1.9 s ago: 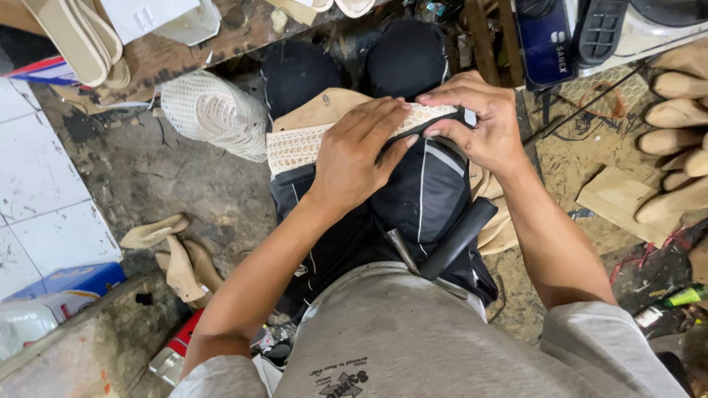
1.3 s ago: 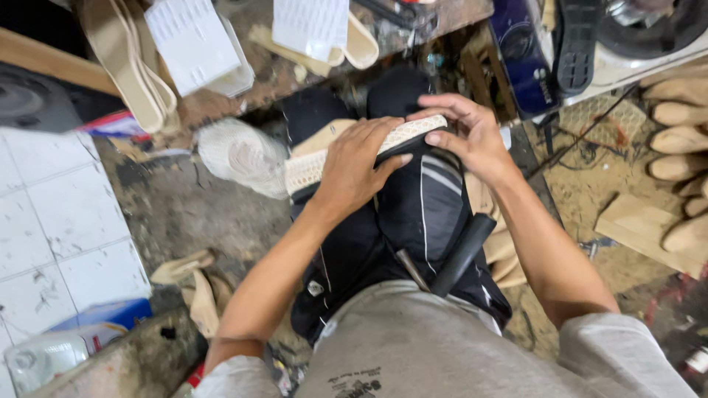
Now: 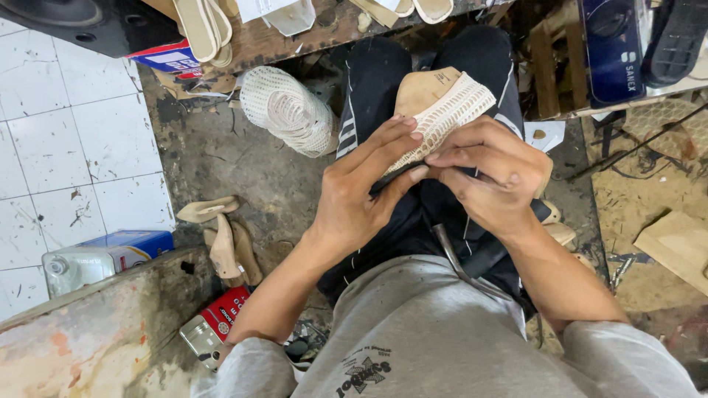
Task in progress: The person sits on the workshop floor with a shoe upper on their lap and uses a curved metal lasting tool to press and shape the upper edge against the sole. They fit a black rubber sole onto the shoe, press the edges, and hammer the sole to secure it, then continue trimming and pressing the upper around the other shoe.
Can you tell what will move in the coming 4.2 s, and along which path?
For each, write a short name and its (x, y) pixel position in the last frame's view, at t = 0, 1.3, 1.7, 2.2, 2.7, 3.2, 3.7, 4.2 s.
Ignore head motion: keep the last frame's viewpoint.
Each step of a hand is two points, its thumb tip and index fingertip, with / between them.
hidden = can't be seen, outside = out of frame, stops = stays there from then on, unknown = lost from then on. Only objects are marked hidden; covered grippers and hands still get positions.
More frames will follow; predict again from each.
cream woven shoe with black sole on wooden last: (426, 127) (411, 116) (403, 119) (407, 117) (410, 117) (408, 115) (399, 120) (400, 116)
left hand: (420, 174)/(416, 137) (390, 170)/(385, 136) (391, 160)/(398, 141) (413, 145)/(404, 142) (427, 141)/(405, 142) (429, 140)/(410, 142) (397, 157)/(389, 149) (402, 149)/(390, 143)
right hand: (428, 166)/(438, 153) (410, 164)/(414, 147) (427, 163)/(435, 127) (458, 141)/(458, 116) (457, 145)/(463, 118) (449, 137)/(446, 101) (424, 156)/(418, 135) (416, 145)/(422, 131)

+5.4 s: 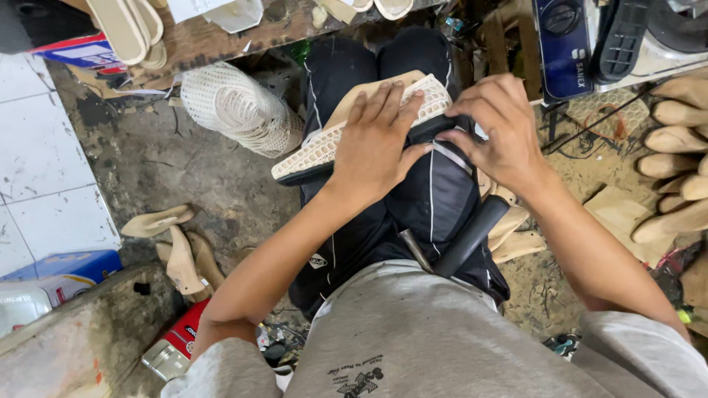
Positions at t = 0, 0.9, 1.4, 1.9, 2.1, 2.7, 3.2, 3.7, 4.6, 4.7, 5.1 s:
cream woven shoe with black sole on wooden last: (371, 127) (370, 121) (380, 119) (390, 145) (384, 149) (375, 151) (374, 155) (321, 203) (388, 197) stops
curved metal hammer with black handle: (459, 249) (459, 249) (459, 249) (459, 249) (459, 249) (459, 249) (459, 249) (459, 249) (491, 248) (483, 236) (478, 200)
left hand: (427, 149)/(416, 93) (436, 126)/(423, 87) (355, 172)/(337, 112) (370, 187)/(354, 143) (379, 188)/(356, 142) (349, 199)/(328, 150) (350, 200)/(322, 155) (221, 178)/(298, 99) (394, 102)/(406, 117) (395, 98)/(416, 111) (397, 89)/(417, 121)
right hand: (442, 141)/(452, 111) (439, 127)/(438, 52) (432, 159)/(423, 83) (434, 175)/(417, 113) (405, 184)/(387, 128) (420, 179)/(397, 103) (423, 172)/(402, 107) (399, 270)/(378, 214) (459, 239)/(480, 226) (450, 235)/(452, 203) (468, 193)/(456, 174)

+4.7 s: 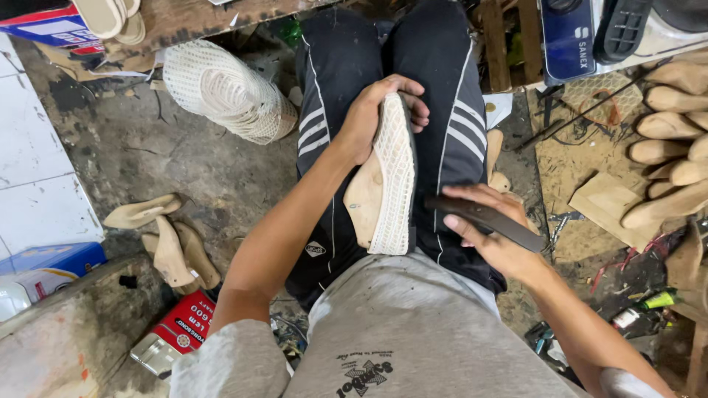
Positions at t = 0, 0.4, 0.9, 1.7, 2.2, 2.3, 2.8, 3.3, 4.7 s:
cream woven shoe with black sole on wooden last: (385, 177) (386, 179) (388, 177) (388, 167) (390, 164) (390, 162) (390, 162) (402, 182) (392, 137)
curved metal hammer with black handle: (485, 221) (481, 184) (483, 152) (470, 128) (481, 103) (467, 107) (478, 92) (482, 59) (513, 217)
left hand: (392, 79)/(414, 92) (394, 69)/(414, 104) (383, 68)/(417, 118) (381, 72)/(418, 119) (386, 73)/(422, 120) (386, 71)/(423, 119) (388, 72)/(424, 117) (396, 88)/(427, 122) (442, 91)/(471, 126)
right hand: (449, 221)/(451, 189) (469, 178)/(456, 158) (460, 163)/(450, 151) (464, 135)/(456, 126) (442, 139)/(439, 123) (463, 114)/(457, 104) (441, 127)/(439, 110) (453, 108)/(440, 97) (488, 223)/(491, 194)

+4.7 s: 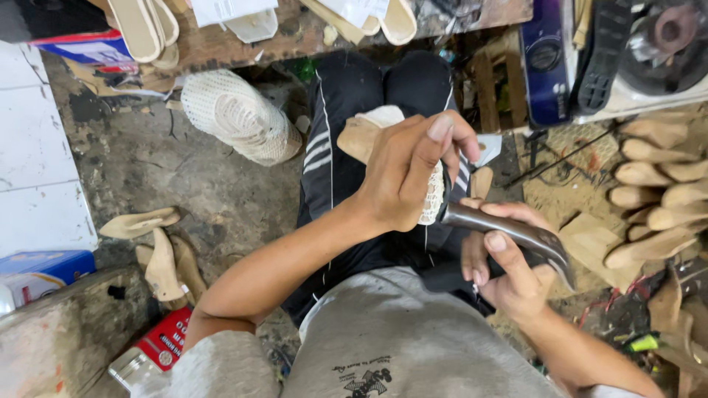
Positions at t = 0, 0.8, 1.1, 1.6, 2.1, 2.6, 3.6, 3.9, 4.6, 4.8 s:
cream woven shoe with black sole on wooden last: (396, 160) (388, 167) (382, 163) (385, 174) (394, 168) (391, 159) (393, 157) (394, 155) (404, 157) (405, 160)
curved metal hammer with black handle: (498, 234) (518, 282) (520, 277) (464, 260) (497, 281) (485, 256) (486, 237) (487, 236) (484, 216) (490, 215)
left hand: (441, 125)/(464, 156) (436, 154)/(449, 191) (425, 167)/(441, 191) (392, 184)/(364, 149) (408, 179)/(397, 167) (407, 188)/(389, 164) (411, 196)/(394, 170) (409, 199)/(394, 171) (417, 202)/(402, 172) (418, 205)/(406, 177)
right hand: (477, 241)/(480, 216) (476, 269)/(476, 244) (463, 255)/(464, 231) (467, 267)/(458, 240) (459, 272)/(460, 251) (470, 243)/(463, 233) (457, 234)/(457, 219) (453, 234)/(456, 219) (472, 204)/(469, 196) (469, 209)/(469, 197)

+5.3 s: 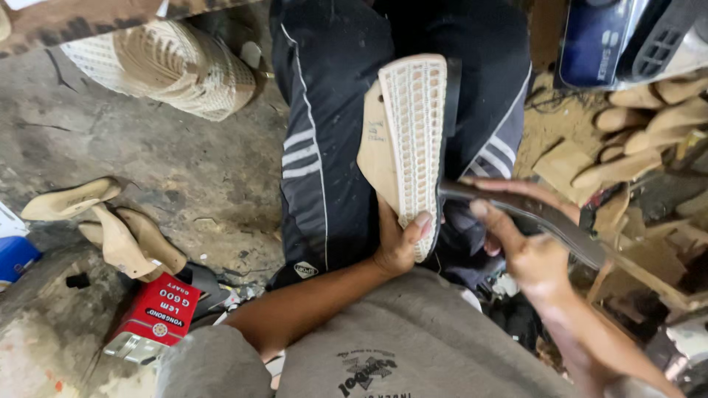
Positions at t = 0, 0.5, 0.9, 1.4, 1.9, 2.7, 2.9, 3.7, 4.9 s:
cream woven shoe with black sole on wooden last: (409, 149) (412, 153) (411, 154) (405, 153) (395, 205) (399, 198) (397, 203) (404, 199) (408, 200)
curved metal hammer with black handle: (520, 212) (517, 200) (520, 184) (499, 175) (478, 211) (492, 224) (497, 228) (506, 202) (542, 174)
left hand: (425, 216)/(404, 173) (426, 217)/(409, 171) (430, 212)/(418, 168) (417, 205)/(407, 166) (407, 138)/(405, 126) (416, 134)/(422, 112) (416, 142)/(423, 122) (421, 149)/(427, 127) (427, 165)/(431, 134)
right hand: (466, 210)/(469, 188) (477, 189)/(480, 169) (478, 176)/(481, 156) (488, 156)/(476, 139) (466, 202)/(457, 184) (465, 222)/(461, 190) (496, 220)/(473, 194) (492, 192)/(477, 178) (502, 173)/(494, 156)

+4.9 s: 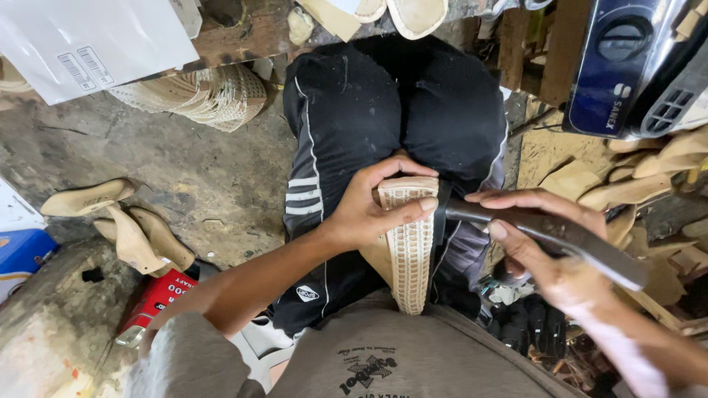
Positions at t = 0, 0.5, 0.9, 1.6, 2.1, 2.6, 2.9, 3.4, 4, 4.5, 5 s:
cream woven shoe with black sole on wooden last: (407, 241) (392, 236) (430, 289) (403, 235) (405, 229) (402, 243) (400, 222) (426, 293) (408, 243) (400, 191) (404, 193)
curved metal hammer with black handle: (537, 232) (502, 217) (518, 277) (495, 276) (498, 263) (520, 268) (537, 214) (520, 280) (495, 303) (493, 285) (498, 282)
left hand: (427, 209)/(434, 179) (396, 160)/(414, 159) (422, 278)/(432, 265) (405, 213)/(401, 216) (408, 208)/(399, 210) (406, 222)/(394, 225) (402, 198)/(397, 201) (408, 281)/(419, 282) (395, 257)/(427, 240) (396, 209)/(415, 193) (397, 216)/(423, 206)
right hand: (498, 226)/(493, 208) (478, 205)/(461, 185) (530, 275)/(509, 249) (478, 268)/(466, 243) (483, 261)/(470, 234) (484, 265)/(473, 242) (484, 229)/(469, 208) (527, 276)/(507, 252) (503, 305)/(487, 281) (469, 278)/(465, 262) (470, 278)/(462, 261)

